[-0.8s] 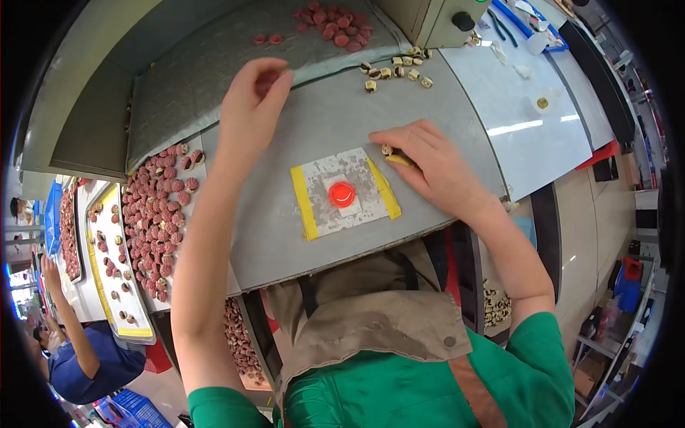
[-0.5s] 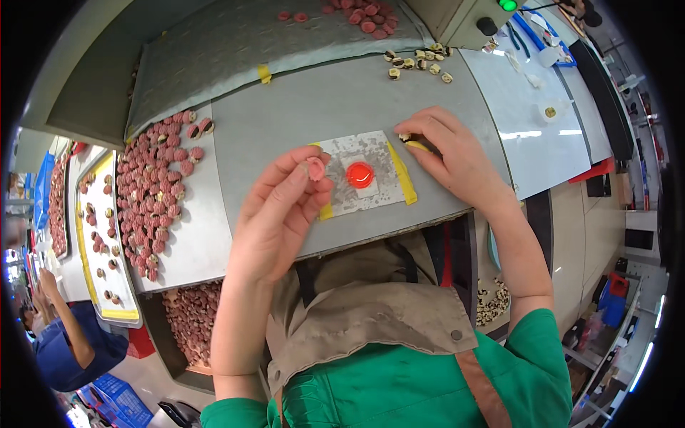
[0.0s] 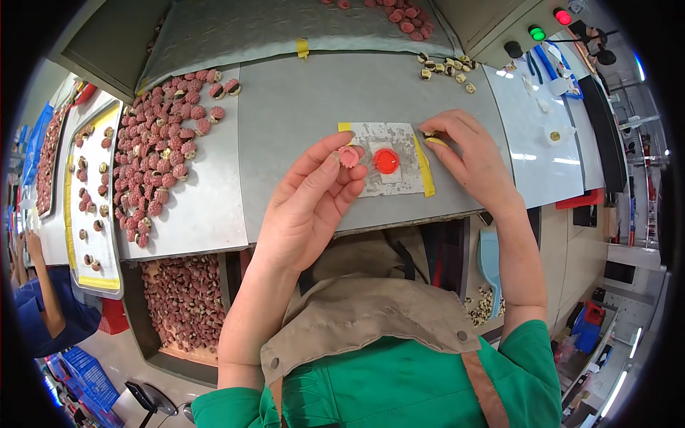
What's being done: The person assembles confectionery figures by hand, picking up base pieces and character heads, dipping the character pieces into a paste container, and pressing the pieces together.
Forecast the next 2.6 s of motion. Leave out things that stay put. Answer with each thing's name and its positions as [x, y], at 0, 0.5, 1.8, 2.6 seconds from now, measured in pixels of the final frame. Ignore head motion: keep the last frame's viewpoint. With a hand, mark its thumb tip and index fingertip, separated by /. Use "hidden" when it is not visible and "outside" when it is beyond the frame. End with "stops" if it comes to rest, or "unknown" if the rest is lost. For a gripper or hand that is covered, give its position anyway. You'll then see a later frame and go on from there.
pink cap-shaped base piece: [349, 157] [343, 160] [358, 162] [372, 179]
small cream and brown character head: [429, 133] [423, 133] [376, 159] [380, 187]
left hand: [328, 158]/[346, 134] [320, 160]/[341, 137] [337, 162]/[354, 144] [379, 197]/[344, 135]
right hand: [436, 146]/[430, 125] [435, 144]/[429, 127] [388, 171]/[381, 147] [367, 196]/[371, 174]

